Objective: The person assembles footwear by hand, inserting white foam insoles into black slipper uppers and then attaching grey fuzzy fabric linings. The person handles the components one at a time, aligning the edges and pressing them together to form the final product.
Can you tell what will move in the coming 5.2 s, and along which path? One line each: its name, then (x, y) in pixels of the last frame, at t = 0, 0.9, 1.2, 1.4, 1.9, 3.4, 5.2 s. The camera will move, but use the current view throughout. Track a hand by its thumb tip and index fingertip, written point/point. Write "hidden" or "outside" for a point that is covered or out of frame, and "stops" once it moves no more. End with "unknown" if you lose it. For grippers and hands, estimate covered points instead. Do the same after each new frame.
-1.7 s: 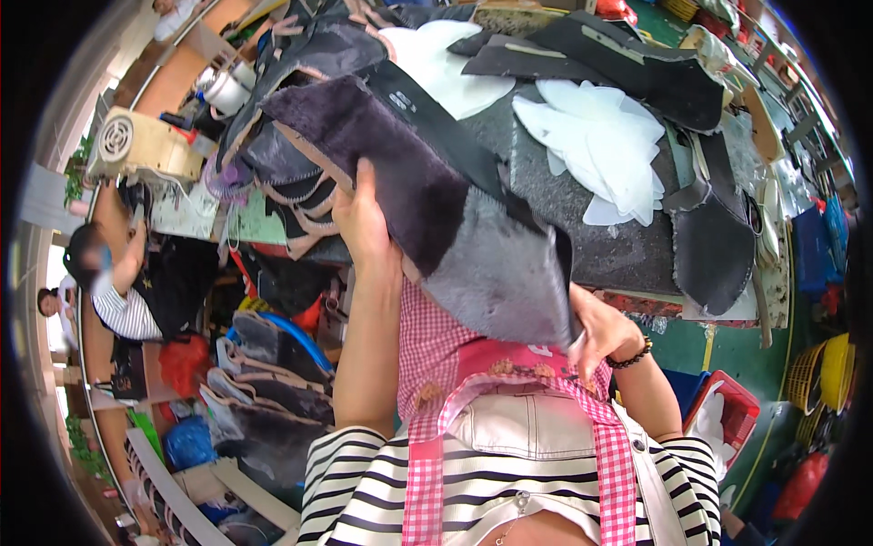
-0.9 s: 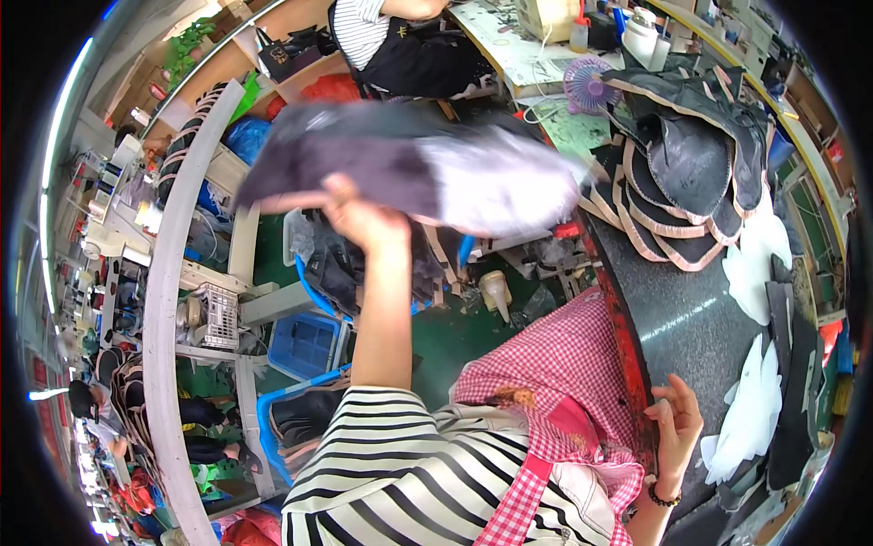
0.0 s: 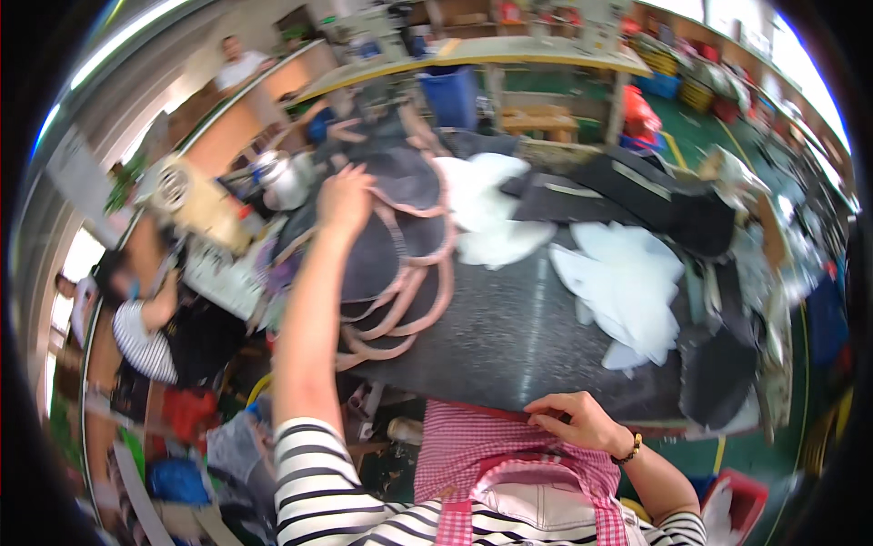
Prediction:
black leather shoe upper with tan trim: (375, 218) (559, 311) stops
white crescent toe insert: hidden hidden (628, 251) (572, 172) (547, 362) (635, 331) (635, 331)
white notched heel insert: hidden hidden hidden hidden hidden (524, 237) (562, 327)
black lining piece with beige strip: (566, 199) (566, 199) (566, 199) (566, 199) (566, 199) (575, 166) (591, 209)
left hand: (370, 183)/(376, 173) (600, 282)/(607, 273) (613, 244)/(611, 244) (550, 165)/(548, 162) (507, 359)/(502, 369) (506, 260)/(501, 226) (483, 253)/(509, 293)
right hand: (547, 418)/(537, 406) (635, 299)/(651, 244) (632, 305)/(648, 246) (634, 303)/(647, 248) (585, 355)/(588, 356) (561, 216)/(560, 199) (595, 335)/(606, 316)

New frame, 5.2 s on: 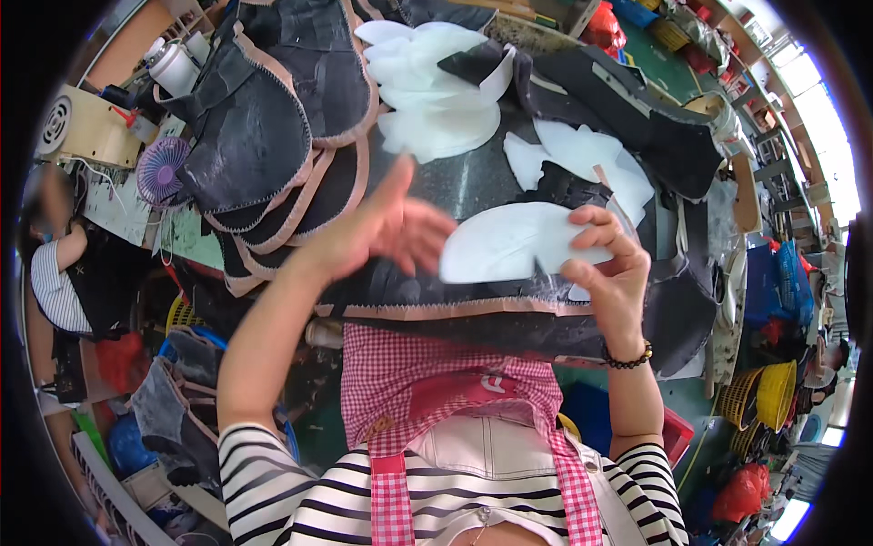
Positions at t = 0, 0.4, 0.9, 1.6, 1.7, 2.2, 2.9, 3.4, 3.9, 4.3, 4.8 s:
black leather shoe upper with tan trim: (477, 298) (477, 298) (496, 245) (471, 317) (488, 361) (491, 264) (518, 410) (425, 461) (426, 486) (463, 418) (426, 489)
grey and purple fur lining with black backing: (678, 280) (678, 280) (678, 280) (678, 280) (678, 280) (678, 280) (678, 280) (596, 230) (468, 328) (505, 329) (473, 271)
white notched heel insert: (518, 243) (454, 271) (454, 267) hidden hidden hidden hidden hidden hidden hidden hidden
left hand: (412, 133)/(441, 187) (414, 260)/(404, 277) (416, 308)/(425, 287) (450, 326)/(461, 269) (471, 373)/(487, 303) (479, 361)/(468, 347) (471, 398)/(466, 377) (430, 445)/(454, 426) (411, 462)/(455, 437) (448, 399)/(469, 377) (374, 486)/(407, 459)
right hand: (564, 261)/(580, 239) (472, 304)/(476, 281) (460, 302)/(464, 289) (502, 320)/(517, 298) (508, 366)/(517, 318) (556, 311)/(526, 273) (670, 288)/(663, 257) (652, 222)/(645, 199) (547, 384)/(492, 314) (522, 356)/(519, 309) (478, 313)/(484, 261)

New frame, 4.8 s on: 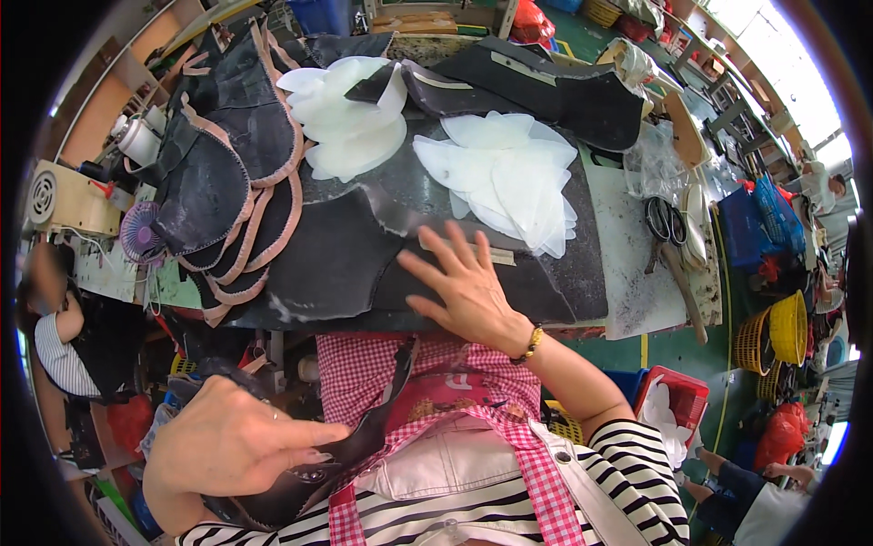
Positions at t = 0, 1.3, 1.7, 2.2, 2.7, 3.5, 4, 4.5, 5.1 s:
black leather shoe upper with tan trim: (341, 450) (422, 313) (401, 316) (420, 381) (441, 372) (426, 384) (428, 388) (403, 409) (405, 406)
grey and purple fur lining with black backing: (396, 266) (462, 261) (457, 257) (442, 328) (435, 323) (425, 335) (437, 324) (413, 315) (420, 322)
left hand: (316, 463)/(338, 433) (422, 272)/(405, 263) (432, 275)/(422, 263) (417, 369)/(406, 321) (390, 369)/(375, 320) (421, 358)/(390, 334) (427, 346)/(394, 326) (386, 416)/(405, 267) (385, 345)/(367, 330)
right hand: (413, 305)/(406, 256) (509, 294)/(532, 307) (487, 282)/(491, 229) (513, 373)/(488, 336) (523, 345)/(480, 299) (477, 342)/(475, 326) (480, 337)/(467, 315) (483, 364)/(491, 333) (487, 380)/(498, 336)

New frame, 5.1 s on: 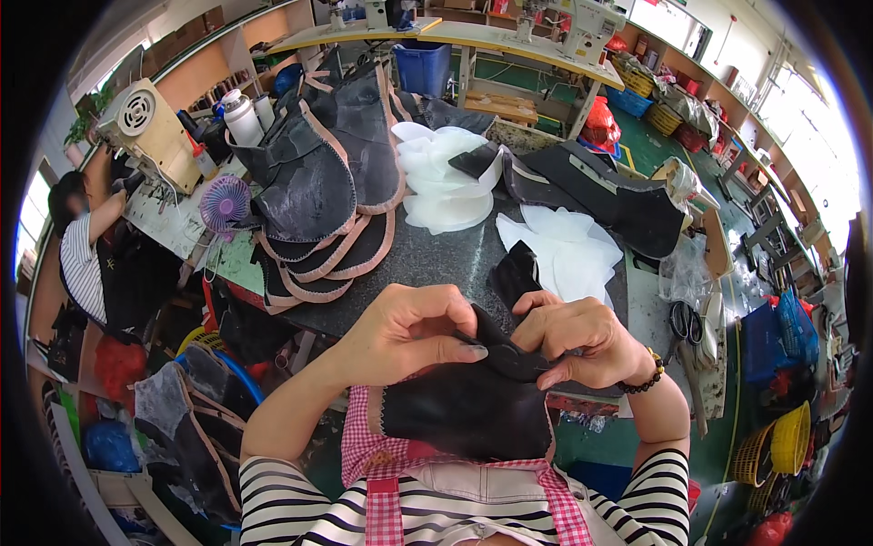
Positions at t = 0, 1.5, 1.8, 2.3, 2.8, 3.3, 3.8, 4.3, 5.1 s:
black leather shoe upper with tan trim: (471, 407) (469, 433) (471, 411) (502, 306) (471, 355) (449, 359) (488, 356) (426, 355) (436, 361)
grey and purple fur lining with black backing: (505, 341) (505, 365) (501, 371) (535, 237) (512, 290) (505, 293) (503, 287) (489, 300) (480, 292)
left hand: (469, 355)/(461, 339) (472, 395)/(481, 374) (450, 364)/(450, 352) (480, 329)/(485, 322) (431, 354)/(431, 328) (406, 338)/(411, 329) (451, 352)/(463, 330) (428, 342)/(431, 328) (422, 305)/(397, 283)
right hand: (538, 398)/(554, 366) (494, 418)/(510, 394) (502, 392)/(554, 373) (551, 311)/(542, 291) (504, 353)/(490, 324) (506, 360)/(487, 339) (512, 338)/(502, 324) (495, 371)/(473, 350) (472, 329)/(478, 297)

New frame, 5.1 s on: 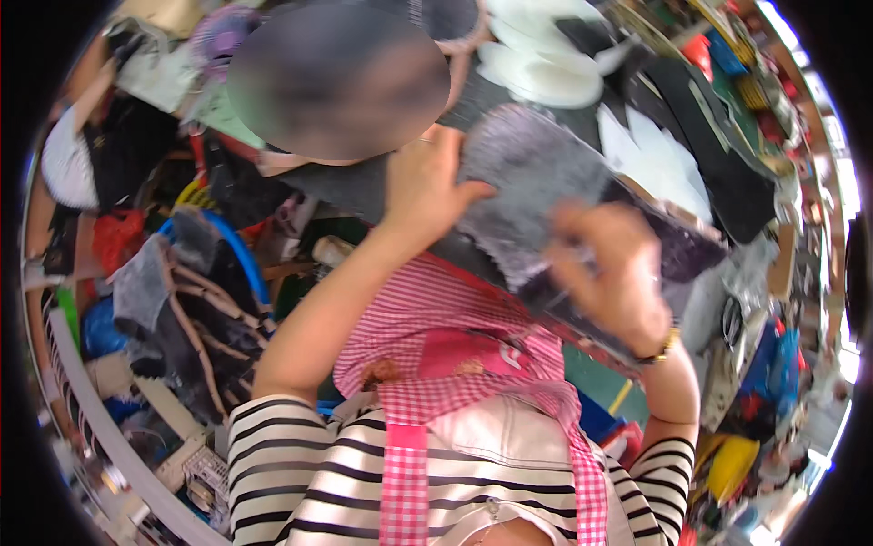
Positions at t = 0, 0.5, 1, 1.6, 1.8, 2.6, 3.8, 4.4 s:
black leather shoe upper with tan trim: (484, 266) (563, 213) (534, 304) (548, 297) (558, 289) (571, 264) (560, 314) (605, 295)
grey and purple fur lining with black backing: (566, 198) (553, 220) (526, 275) (535, 295) (537, 291) (540, 303) (528, 325) (554, 319)
left hand: (485, 188)/(459, 151) (502, 239)/(504, 203) (450, 285)/(447, 260) (470, 264)/(472, 232) (518, 244)/(512, 225) (527, 266)/(531, 233) (589, 306)/(579, 285) (582, 304)/(571, 285)
right hand: (554, 252)/(577, 214) (587, 219)/(599, 182) (530, 245)/(534, 208) (524, 259)/(552, 230) (547, 266)/(573, 244) (592, 295)/(617, 279) (616, 326)/(632, 315) (651, 317)/(661, 319)

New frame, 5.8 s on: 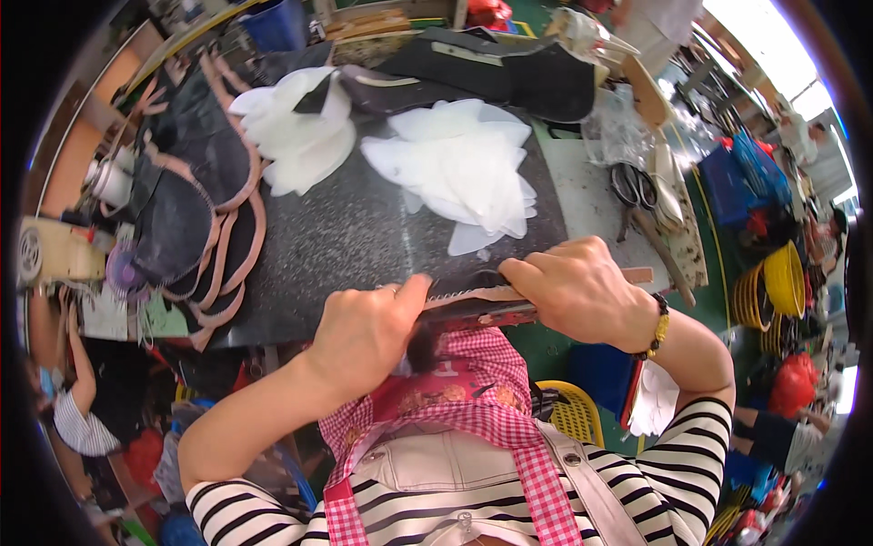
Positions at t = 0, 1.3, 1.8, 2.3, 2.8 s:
black leather shoe upper with tan trim: (464, 300) (361, 230) (425, 259) (467, 341) (492, 396)
grey and purple fur lining with black backing: (430, 341) (376, 237) (402, 294) (316, 228) (280, 285)
left hand: (417, 312)/(424, 295) (317, 206)/(332, 195) (356, 281)/(383, 191) (407, 309)/(417, 296) (403, 387)/(431, 368)
right hand: (521, 302)/(523, 284) (478, 298)/(507, 226) (455, 324)/(456, 300) (505, 385)/(497, 305) (549, 465)/(546, 402)

